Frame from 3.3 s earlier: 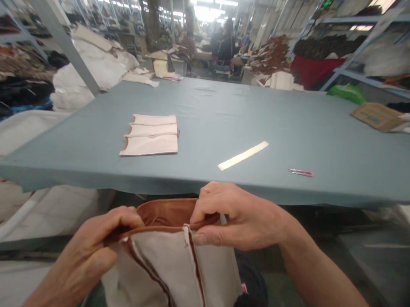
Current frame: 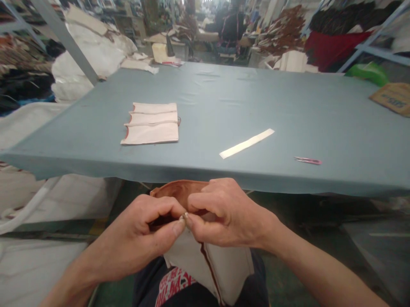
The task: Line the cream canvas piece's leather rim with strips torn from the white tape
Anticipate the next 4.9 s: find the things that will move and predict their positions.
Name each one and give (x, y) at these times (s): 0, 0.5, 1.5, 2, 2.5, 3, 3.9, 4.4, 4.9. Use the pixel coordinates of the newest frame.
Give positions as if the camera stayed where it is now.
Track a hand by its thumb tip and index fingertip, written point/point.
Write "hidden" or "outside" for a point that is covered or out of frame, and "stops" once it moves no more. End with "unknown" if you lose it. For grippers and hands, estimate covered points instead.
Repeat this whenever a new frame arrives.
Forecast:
cream canvas piece with brown leather rim: (204, 247) (203, 244) (205, 245) (197, 231) (197, 229) (188, 217) (199, 226) (182, 206) (199, 216)
left hand: (180, 217)/(178, 238) (178, 211)/(187, 227) (186, 213)/(184, 231) (183, 205)/(183, 220) (183, 202)/(177, 218) (176, 197)/(182, 209) (156, 214)/(187, 208) (162, 205)/(184, 201) (172, 206)/(184, 212)
right hand: (191, 216)/(211, 221) (200, 209)/(205, 223) (191, 222)/(203, 223) (195, 197)/(199, 209) (197, 192)/(195, 201) (191, 203)/(195, 207) (186, 201)/(191, 213) (187, 197)/(187, 205) (182, 202)/(195, 214)

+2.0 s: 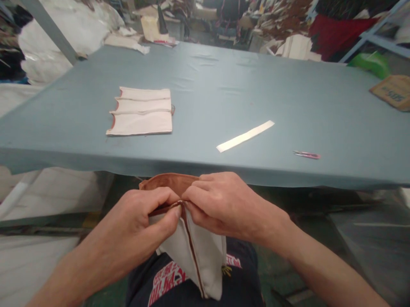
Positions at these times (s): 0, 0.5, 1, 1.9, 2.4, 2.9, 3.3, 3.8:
cream canvas piece with brown leather rim: (191, 237) (191, 234) (180, 224) (194, 233) (174, 209) (193, 221) (194, 230) (187, 234)
left hand: (175, 208)/(176, 225) (175, 204)/(168, 222) (166, 202)/(173, 215) (143, 220)/(179, 211) (150, 209)/(176, 203) (162, 210)/(177, 215) (169, 210)/(172, 228) (180, 219)/(182, 243)
right hand: (188, 199)/(194, 212) (191, 192)/(189, 202) (184, 207)/(188, 212) (178, 206)/(184, 218) (180, 199)/(180, 208) (173, 209)/(189, 219) (184, 214)/(194, 225) (192, 220)/(198, 233)

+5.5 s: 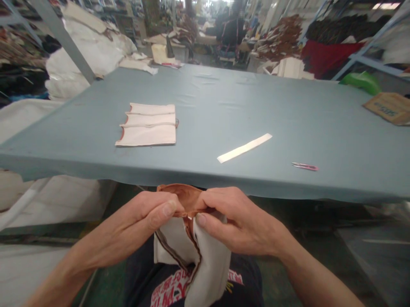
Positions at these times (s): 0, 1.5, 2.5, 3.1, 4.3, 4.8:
cream canvas piece with brown leather rim: (191, 243) (178, 232) (180, 261) (187, 253) (178, 251) (174, 248)
left hand: (177, 202)/(170, 231) (137, 207)/(121, 234) (168, 219)/(165, 244) (176, 218)/(162, 247) (166, 216)/(174, 227) (160, 214)/(160, 226)
right hand: (199, 216)/(201, 228) (197, 190)/(205, 204) (171, 242)/(195, 234) (179, 229)/(203, 227) (180, 222)/(194, 226) (176, 217)/(187, 225)

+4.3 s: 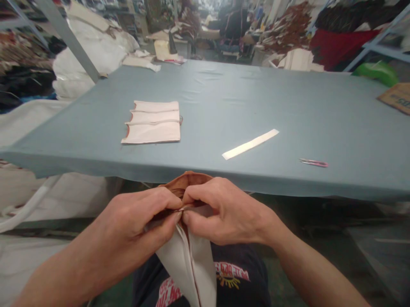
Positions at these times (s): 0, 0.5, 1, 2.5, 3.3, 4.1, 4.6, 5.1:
cream canvas piece with brown leather rim: (187, 246) (183, 243) (183, 242) (186, 246) (185, 246) (194, 244) (181, 248) (178, 259)
left hand: (173, 212)/(181, 222) (168, 209)/(168, 221) (165, 215)/(171, 220) (180, 212)/(175, 233) unknown
right hand: (188, 217)/(202, 221) (184, 213)/(195, 221) (178, 204)/(198, 213) (186, 214)/(196, 225) (187, 213)/(196, 217) (193, 199)/(196, 204) (183, 216)/(180, 214) (176, 225)/(169, 222)

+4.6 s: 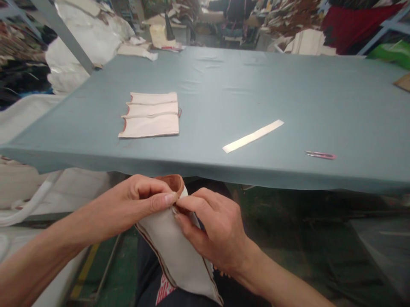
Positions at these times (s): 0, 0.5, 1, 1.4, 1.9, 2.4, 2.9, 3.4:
cream canvas piece with brown leather rim: (176, 246) (173, 257) (178, 244) (178, 240) (185, 243) (173, 244) (156, 241) (174, 239)
left hand: (180, 201)/(175, 223) (175, 200)/(158, 217) (174, 220)/(163, 233) (180, 220)/(160, 240) (182, 215)/(165, 236) (179, 190)/(165, 207) (149, 171)/(161, 203) (172, 187)/(158, 210)
right hand: (178, 212)/(175, 210) (171, 221)/(165, 218) (178, 204)/(166, 202) (167, 226)/(189, 226) (174, 233)/(203, 232) (182, 197)/(195, 214) (161, 193)/(187, 204) (143, 191)/(175, 185)

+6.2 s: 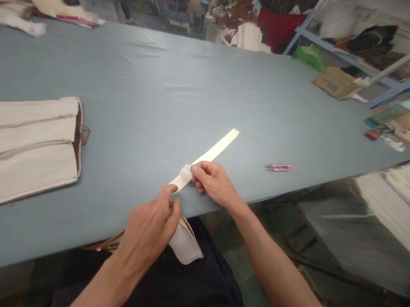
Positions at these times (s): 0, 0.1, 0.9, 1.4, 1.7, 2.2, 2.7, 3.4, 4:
white tape strip: (207, 159) (209, 158) (208, 159) (208, 159) (207, 160) (206, 161) (204, 166) (198, 166) (200, 164)
left hand: (176, 198)/(176, 188) (174, 201)/(175, 185) (174, 199)/(178, 182) (173, 199)/(173, 192) (172, 198)/(170, 187) (172, 199)/(171, 191) (168, 209)/(166, 202) (172, 213)/(173, 192) (167, 210)/(172, 192)
right hand: (190, 165)/(195, 179) (188, 168)/(192, 182) (184, 179)/(186, 186) (187, 181)/(191, 182) (183, 186)/(181, 183) (178, 190)/(182, 193) (188, 179)/(187, 186) (188, 175)/(187, 181) (240, 121)/(242, 125)

